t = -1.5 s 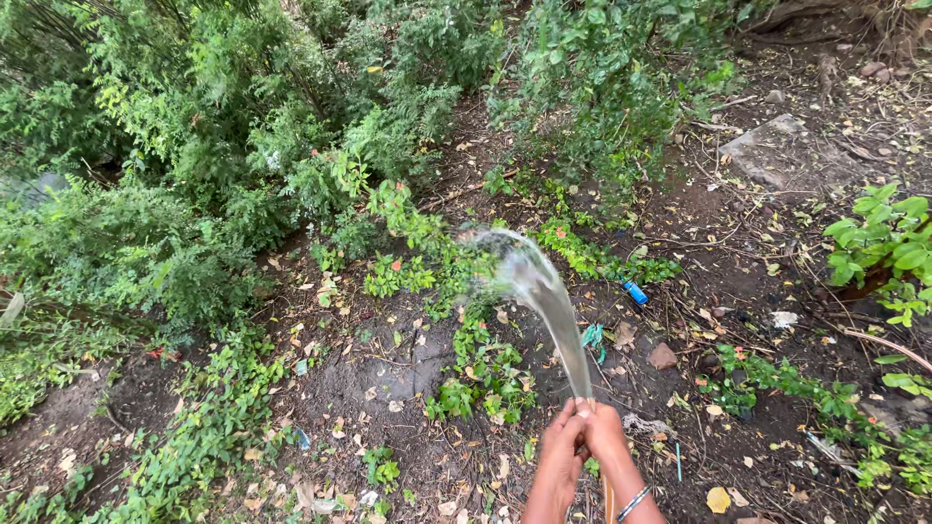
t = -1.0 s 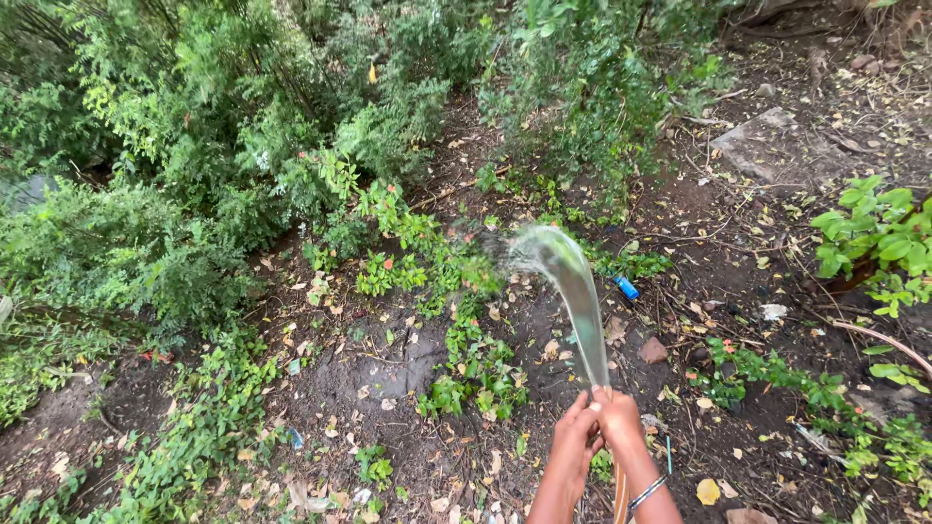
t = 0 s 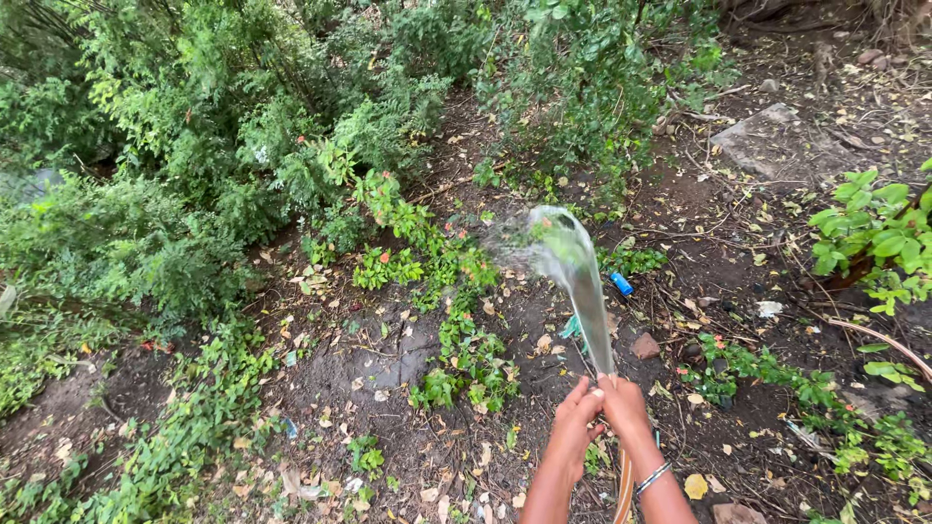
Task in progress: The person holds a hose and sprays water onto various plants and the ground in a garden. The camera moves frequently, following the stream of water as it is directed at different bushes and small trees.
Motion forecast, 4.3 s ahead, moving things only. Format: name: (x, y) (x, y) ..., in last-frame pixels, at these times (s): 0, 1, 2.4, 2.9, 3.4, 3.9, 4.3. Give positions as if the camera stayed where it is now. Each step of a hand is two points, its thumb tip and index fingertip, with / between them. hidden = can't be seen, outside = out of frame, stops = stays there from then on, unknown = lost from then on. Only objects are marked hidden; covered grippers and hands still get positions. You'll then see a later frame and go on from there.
orange garden hose: (626, 483) (670, 478) (684, 487) (644, 479) (632, 463) (621, 451) (613, 425)
left hand: (598, 394)/(586, 380) (643, 394)/(625, 382) (667, 407)/(658, 391) (604, 392)/(599, 380) (509, 344)/(515, 337) (499, 295)/(505, 292) (493, 261)/(499, 258)
right hand: (602, 375)/(601, 393) (649, 373)/(647, 392) (664, 387)/(659, 404) (604, 380)/(598, 388) (578, 355)/(582, 375) (567, 346)/(573, 367) (562, 339)/(569, 362)

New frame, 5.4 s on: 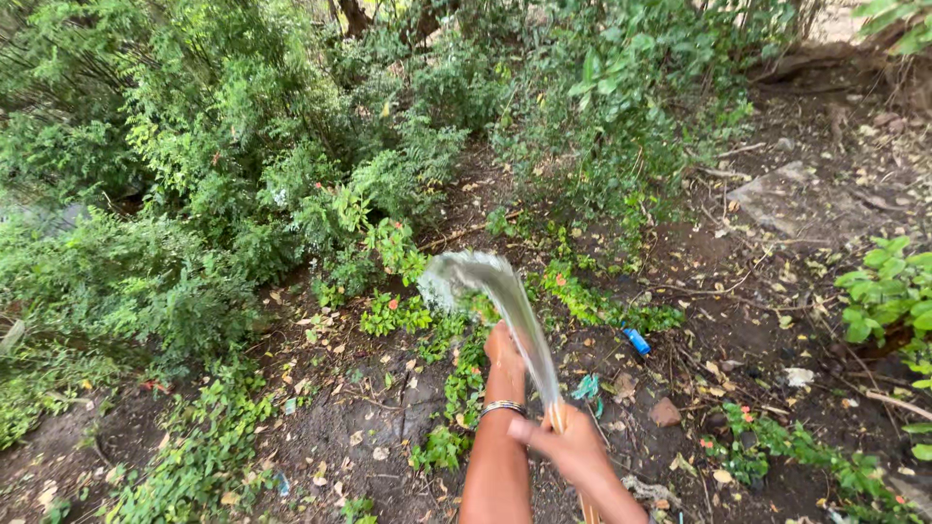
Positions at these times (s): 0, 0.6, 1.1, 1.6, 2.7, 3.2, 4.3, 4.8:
orange garden hose: (587, 507) (583, 516) (585, 500) (590, 512) (590, 520) (574, 523) outside outside
left hand: (503, 315)/(509, 319) (488, 313)/(499, 317) (506, 334)/(512, 334) (515, 386)/(516, 375) (543, 436)/(554, 434) (552, 470)/(578, 488) outside outside
right hand: (520, 429)/(545, 437) (512, 448)/(534, 457) (542, 400)/(544, 426) (548, 428)/(551, 450) (554, 424)/(554, 440) (536, 410)/(534, 429) (563, 477)/(560, 498) (624, 490)/(618, 511)

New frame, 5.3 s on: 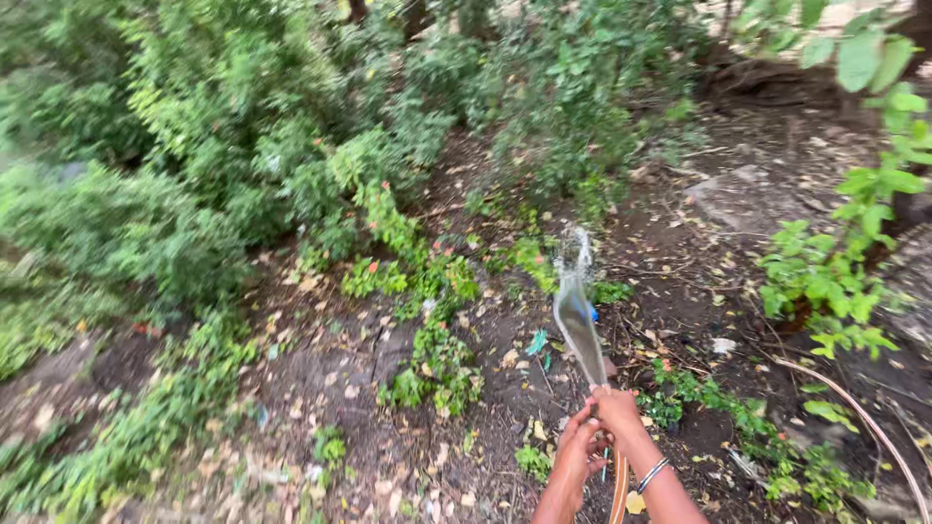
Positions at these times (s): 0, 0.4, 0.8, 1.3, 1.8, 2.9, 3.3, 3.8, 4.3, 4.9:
orange garden hose: (620, 477) (634, 473) (638, 470) (641, 466) (619, 475) (513, 421) (566, 336) (598, 300) (622, 292) (644, 283)
left hand: (596, 423)/(593, 408) (606, 423)/(603, 408) (615, 408)/(615, 393) (610, 398)/(603, 386) (603, 404)/(606, 393) (497, 367)/(509, 362) (562, 369)/(563, 369) (590, 330)/(590, 326) (619, 318)/(617, 317) (642, 310)/(638, 311)
right hand: (594, 387)/(589, 401) (607, 386)/(603, 402) (612, 376)/(608, 392) (619, 371)/(618, 388) (604, 379)/(599, 394) (506, 348)/(499, 359) (563, 249)/(561, 264) (595, 211)/(593, 229) (611, 202)/(610, 220) (626, 204)/(626, 221)

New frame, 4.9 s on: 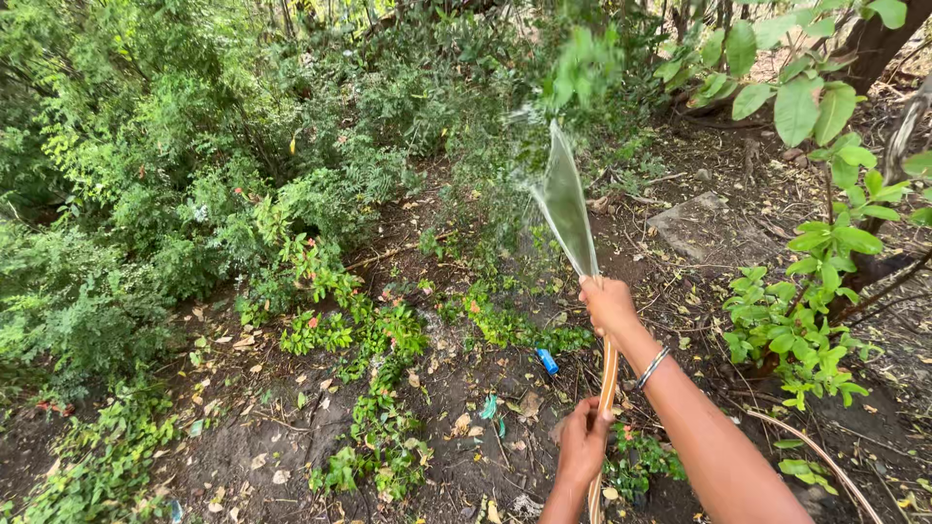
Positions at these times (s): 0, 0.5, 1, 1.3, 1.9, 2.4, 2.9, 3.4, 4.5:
orange garden hose: (609, 376) (613, 359) (620, 360) (610, 378) (600, 384) (596, 415) (568, 460) (553, 469) (545, 471)
left hand: (609, 410)/(604, 407) (610, 393)/(604, 387) (616, 395)/(611, 390) (602, 414)/(596, 408) (603, 391)/(594, 381) (585, 386)/(573, 383) (563, 416)/(556, 397) (549, 422)/(543, 402) (541, 415)/(532, 398)
right hand: (583, 279)/(584, 299) (589, 262)/(589, 280) (595, 270)/(599, 287) (592, 291)/(597, 309) (575, 322)/(583, 336) (567, 344)/(572, 360) (548, 372)/(545, 390) (536, 378)/(536, 396) (526, 373)/(525, 389)

